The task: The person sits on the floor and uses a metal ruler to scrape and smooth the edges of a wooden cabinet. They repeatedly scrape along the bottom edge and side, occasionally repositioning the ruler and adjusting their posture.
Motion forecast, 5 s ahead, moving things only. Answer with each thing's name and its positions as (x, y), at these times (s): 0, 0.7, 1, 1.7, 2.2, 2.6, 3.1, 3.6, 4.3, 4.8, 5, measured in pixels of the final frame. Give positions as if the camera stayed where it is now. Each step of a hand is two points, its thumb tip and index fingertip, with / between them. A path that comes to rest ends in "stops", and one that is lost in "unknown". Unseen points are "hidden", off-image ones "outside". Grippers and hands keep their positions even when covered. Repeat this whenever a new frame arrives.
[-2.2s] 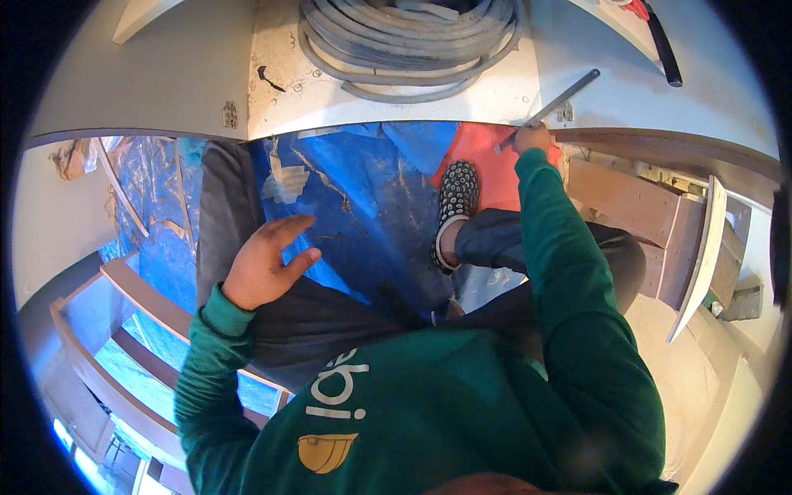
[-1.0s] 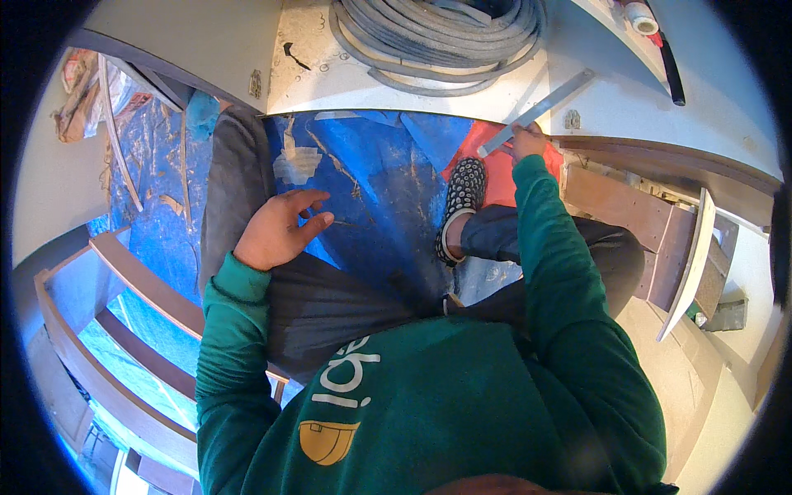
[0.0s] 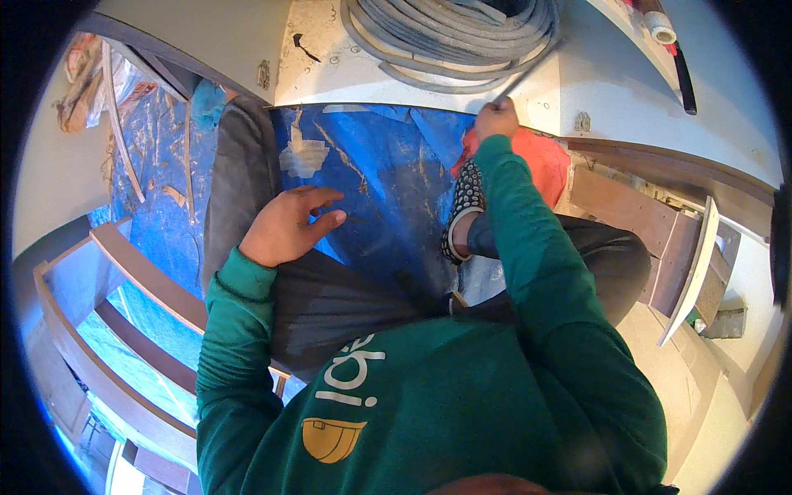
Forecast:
steel ruler: (510, 89) (525, 134) (493, 146) (498, 152) (467, 165) (491, 157) (497, 152) (470, 147) (457, 161) (482, 146) (436, 139)
right hand: (495, 107)/(495, 105) (511, 135)/(512, 131) (488, 139)/(487, 136) (502, 131)/(500, 131) (469, 152)/(471, 151) (507, 133)/(504, 132) (508, 127)/(508, 129) (462, 136)/(466, 135) (467, 133)/(468, 134) (482, 128)/(483, 129) (438, 124)/(439, 125)

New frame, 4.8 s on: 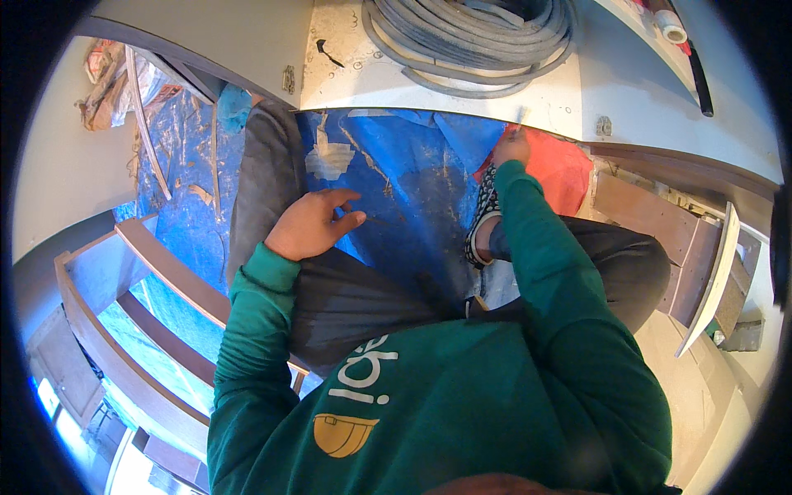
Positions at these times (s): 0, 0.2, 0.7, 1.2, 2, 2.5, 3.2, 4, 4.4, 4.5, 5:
steel ruler: (505, 151) (459, 143) (497, 158) (531, 142) (586, 120) (579, 106) (489, 75) (441, 60) (568, 110) (571, 106) (538, 89)
left hand: (360, 219)/(355, 200) (359, 219)/(356, 199) (359, 206)/(354, 203) (479, 204)/(463, 186) (434, 234)/(427, 189) (408, 207)/(400, 174) (408, 203)/(398, 171) (390, 188)/(384, 164) (388, 193)/(387, 171) (387, 194)/(386, 173) (393, 196)/(391, 176)
right hand: (505, 133)/(506, 134) (461, 128)/(463, 130) (527, 121)/(514, 125) (547, 121)/(522, 121) (539, 136)/(535, 139) (531, 128)/(535, 134) (456, 110)/(461, 117) (409, 107)/(417, 109) (524, 134)/(532, 138) (528, 127)/(535, 134) (494, 115)/(497, 119)

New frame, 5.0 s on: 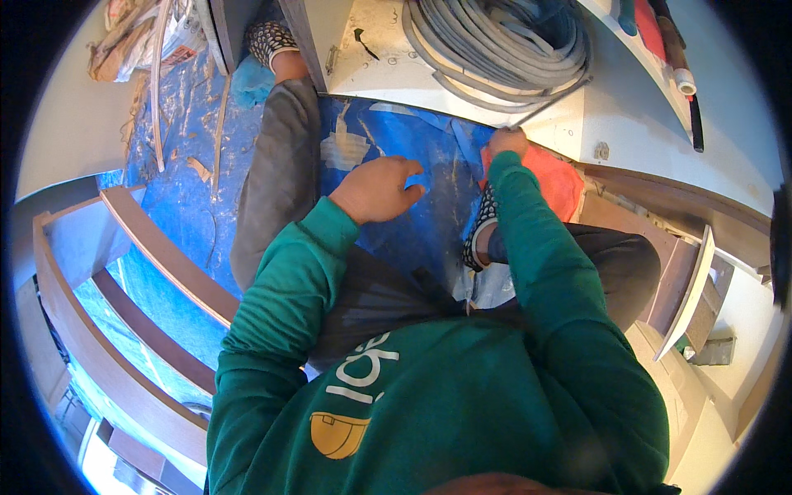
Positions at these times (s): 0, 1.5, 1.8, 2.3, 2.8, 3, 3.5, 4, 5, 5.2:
steel ruler: (542, 109) (451, 155) (451, 145) (464, 167) (491, 155) (467, 167) (490, 160) (441, 153) (630, 184) (636, 186)
left hand: (416, 191)/(414, 172) (422, 193)/(411, 195) (422, 185)/(409, 190) (416, 209)/(407, 200) (418, 206)/(408, 191) (423, 206)/(413, 191) (420, 206)/(411, 191) (411, 185)/(400, 185) (430, 146)/(432, 104) (443, 153)/(446, 112)
right hand: (499, 128)/(500, 132) (462, 134)/(446, 152) (461, 168)/(462, 175) (487, 138)/(479, 135) (489, 145)/(483, 151) (463, 150)/(461, 154) (486, 144)/(481, 147) (432, 138)/(433, 145) (631, 167)/(620, 177) (635, 171)/(623, 180)

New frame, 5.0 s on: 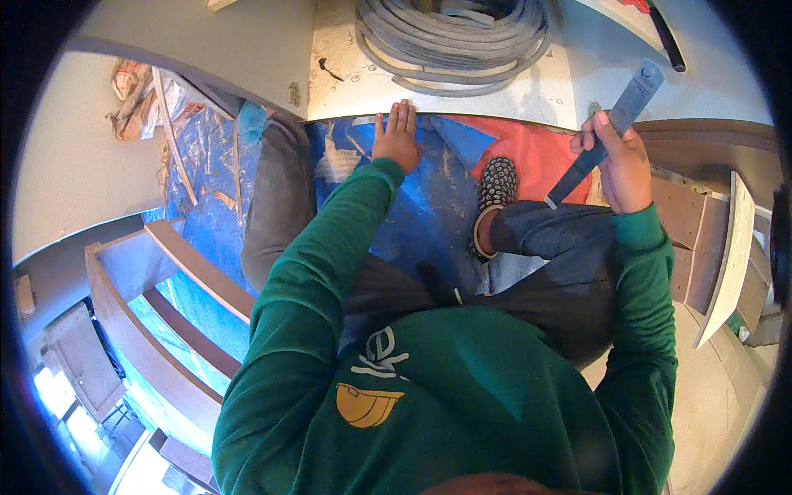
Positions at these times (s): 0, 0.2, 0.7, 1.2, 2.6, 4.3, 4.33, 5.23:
steel ruler: (606, 136) (617, 138) (627, 142) (626, 141) (610, 140) (638, 127) (635, 124) (630, 128)
left hand: (419, 145)/(411, 105) (435, 150)/(427, 110) (475, 148)/(477, 112) (475, 145)/(484, 116) (499, 181)/(503, 156) (474, 222)/(458, 223) (472, 216)/(458, 218) (472, 216)/(458, 219)
right hand: (602, 116)/(592, 131) (610, 120)/(600, 134) (617, 129)/(606, 139) (614, 130)/(603, 140) (597, 129)/(589, 141) (616, 132)/(627, 141) (618, 134)/(627, 140) (616, 141)/(622, 143)

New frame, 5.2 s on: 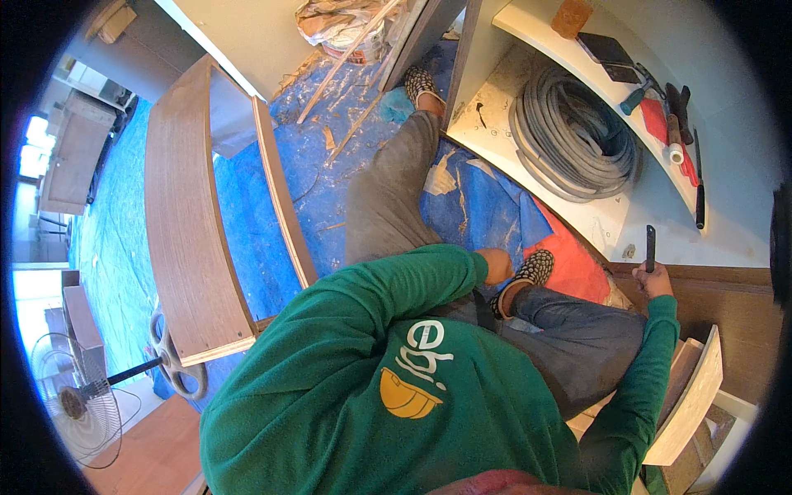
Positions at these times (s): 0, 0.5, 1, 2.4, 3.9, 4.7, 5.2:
steel ruler: (650, 265) (649, 265) (649, 266) (647, 271) (642, 270) (637, 274) (618, 228)
left hand: (512, 276)/(498, 274) (509, 276)/(496, 274) (512, 277)/(500, 275) (543, 287)/(534, 291) (659, 459)/(697, 474) (607, 271)/(614, 251) (557, 239)/(560, 225)
right hand: (636, 272)/(640, 274) (636, 270)/(640, 271) (638, 270)/(641, 271) (636, 271)/(638, 277) (631, 272)/(634, 276) (603, 277)/(610, 272) (649, 250)/(657, 218)

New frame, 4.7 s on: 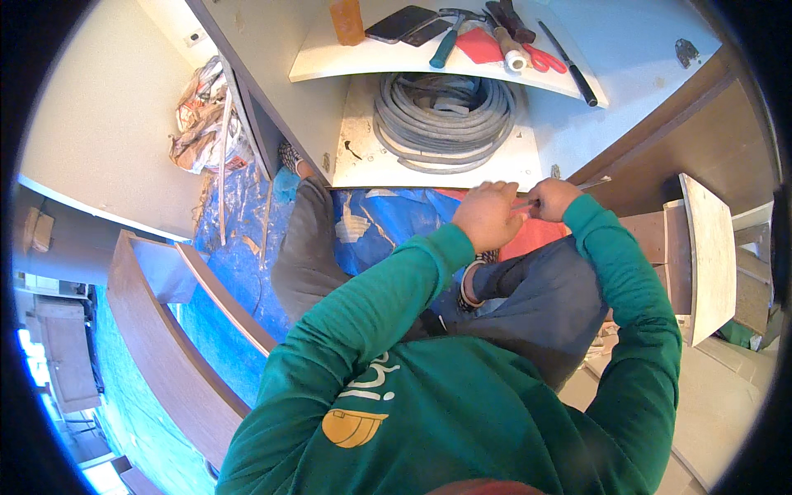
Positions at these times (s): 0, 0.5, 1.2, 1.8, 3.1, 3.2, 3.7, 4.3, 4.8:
steel ruler: (559, 192) (506, 169) (431, 22) (434, 24) hidden hidden hidden hidden hidden
flat metal file with black handle: (569, 63) (569, 63) (569, 63) (569, 63) (586, 60) (594, 72) (483, 237) (412, 229) (417, 228)
left hand: (520, 214)/(516, 192) (459, 217)/(455, 203) (416, 52)/(401, 46) (416, 54)/(400, 41) (404, 249)/(412, 243) (402, 245)/(410, 241) (496, 253)/(500, 254) (419, 236)/(409, 247) (424, 237)/(412, 244)
right hand: (533, 216)/(539, 207) (549, 165)/(532, 133) (557, 156)/(561, 128) (552, 161)/(556, 136) (587, 80)/(599, 81) (595, 91)/(600, 93) (490, 268)/(489, 267) (533, 195)/(536, 192) (516, 223)/(516, 221)

